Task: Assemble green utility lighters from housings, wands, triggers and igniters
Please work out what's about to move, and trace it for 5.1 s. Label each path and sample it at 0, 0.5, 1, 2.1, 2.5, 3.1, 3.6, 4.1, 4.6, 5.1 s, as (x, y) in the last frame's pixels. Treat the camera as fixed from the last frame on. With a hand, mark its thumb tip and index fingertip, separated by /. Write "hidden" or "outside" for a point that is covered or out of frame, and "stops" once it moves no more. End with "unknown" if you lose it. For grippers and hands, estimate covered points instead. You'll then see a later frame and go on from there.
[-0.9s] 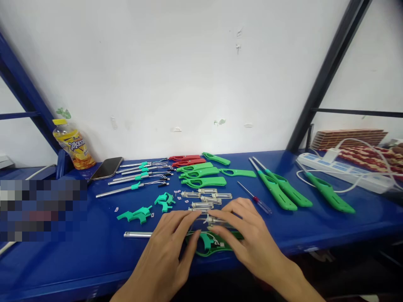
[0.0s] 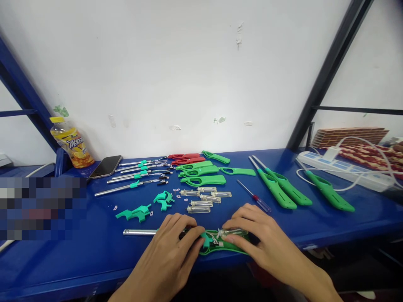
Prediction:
green utility lighter body with metal wand: (205, 241) (206, 241) (207, 242) (208, 244) (209, 243) (206, 239) (204, 242) (197, 244) (200, 245) (202, 244)
green housing cover half: (238, 171) (238, 171) (238, 171) (238, 171) (238, 171) (238, 171) (236, 170) (215, 223) (209, 243) (221, 214)
left hand: (197, 238)/(209, 230) (197, 236)/(208, 234) (201, 243)/(210, 241) (204, 253)/(217, 239) (203, 252)/(217, 241) (202, 252)/(215, 239) (204, 254)/(212, 226) (177, 231)/(189, 208) (179, 238)/(193, 231) (189, 236)/(200, 234)
right hand: (225, 235)/(222, 234) (225, 235)/(222, 237) (224, 238)/(217, 235) (229, 238)/(213, 233) (229, 238)/(214, 234) (247, 179)/(242, 175) (241, 176)/(238, 168) (238, 227)/(226, 214) (232, 241)/(224, 236) (251, 224)/(238, 214)

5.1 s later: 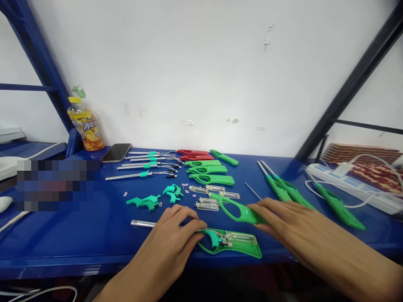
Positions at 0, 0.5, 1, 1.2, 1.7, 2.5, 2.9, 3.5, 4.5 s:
green utility lighter body with metal wand: (211, 240) (212, 239) (211, 239) (211, 239) (210, 239) (208, 237) (207, 236) (208, 236) (219, 238)
green housing cover half: (244, 213) (236, 230) (236, 232) (232, 233) (225, 240) (222, 237) (221, 236) (222, 237) (238, 246)
left hand: (198, 230)/(209, 230) (200, 225)/(208, 232) (198, 223)/(206, 225) (191, 225)/(202, 203) (186, 224)/(201, 226) (183, 222)/(197, 223) (183, 220)/(197, 222) (180, 225)/(200, 225) (191, 230)/(209, 225)
right hand: (266, 227)/(249, 216) (261, 243)/(242, 230) (272, 251)/(244, 227) (268, 250)/(238, 228) (249, 240)/(228, 228) (236, 240)/(224, 226) (233, 238)/(223, 227) (235, 250)/(223, 223) (247, 246)/(233, 233)

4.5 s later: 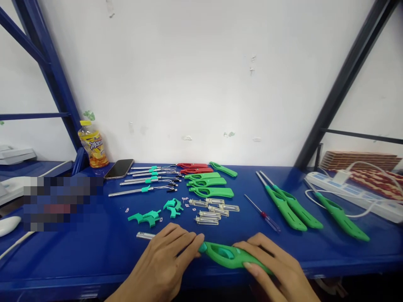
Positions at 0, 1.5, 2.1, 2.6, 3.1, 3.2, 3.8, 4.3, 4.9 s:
green utility lighter body with metal wand: (219, 253) (228, 263) (251, 232) (251, 232) (251, 234) (250, 236) (251, 233) (248, 239) (250, 235)
green housing cover half: (233, 257) (246, 273) hidden hidden hidden hidden hidden hidden hidden
left hand: (191, 244)/(208, 239) (186, 241)/(207, 246) (186, 234)/(206, 236) (192, 241)/(209, 243) (193, 243)/(211, 245) (193, 242)/(211, 244) (195, 244)/(212, 246) stops
right hand: (248, 261)/(233, 248) outside/(233, 263) (267, 272)/(273, 287) (260, 274)/(265, 281) (265, 271)/(276, 290) (263, 274)/(274, 294) (263, 275)/(276, 298) (265, 280)/(268, 300) (251, 273)/(270, 286)

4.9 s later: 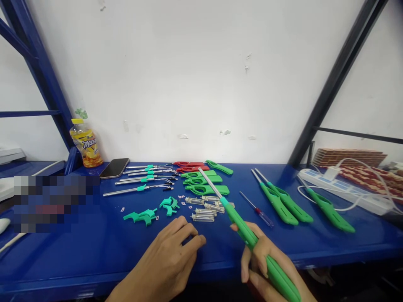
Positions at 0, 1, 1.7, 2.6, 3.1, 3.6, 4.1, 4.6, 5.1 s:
green utility lighter body with metal wand: (244, 231) (205, 261) (191, 239) stops
tiny screw: hidden hidden hidden hidden hidden hidden (220, 213) (224, 227) (224, 229)
left hand: (192, 242)/(208, 245) (195, 262)/(206, 259) (179, 250)/(192, 245) (191, 248)/(211, 237) (196, 250)/(212, 236) stops
right hand: (245, 267)/(263, 279) (233, 283)/(225, 257) (254, 242)/(240, 239) (186, 198)/(185, 199) (185, 201)/(184, 204) (183, 195)/(185, 199) (222, 209)/(222, 216) (228, 221)/(226, 230) (228, 226)/(226, 234)

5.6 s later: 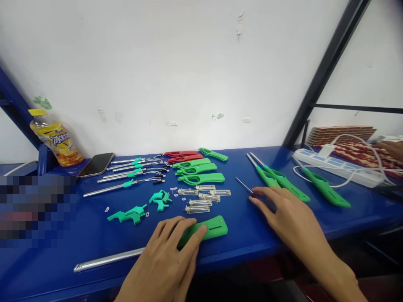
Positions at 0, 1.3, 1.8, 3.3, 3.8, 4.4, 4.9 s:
red-handled screwdriver: (254, 194) (235, 195) (233, 197) (229, 202) (228, 201) (226, 199) (231, 205)
right hand: (252, 197)/(253, 192) (235, 177)/(231, 177) (232, 181)/(227, 178) (220, 196)/(223, 184) (227, 192)/(223, 180) (227, 188)/(220, 174) (220, 196)/(228, 191)

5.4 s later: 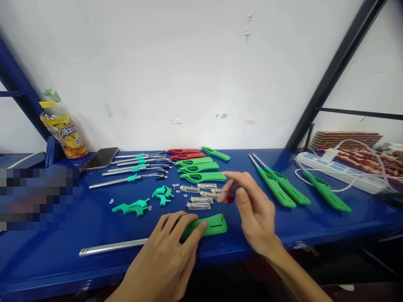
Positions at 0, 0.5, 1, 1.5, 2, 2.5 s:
right hand: (230, 191)/(222, 175) (236, 187)/(227, 170) (234, 192)/(229, 175) (228, 192)/(226, 179) (236, 191)/(226, 181) (237, 195)/(225, 183)

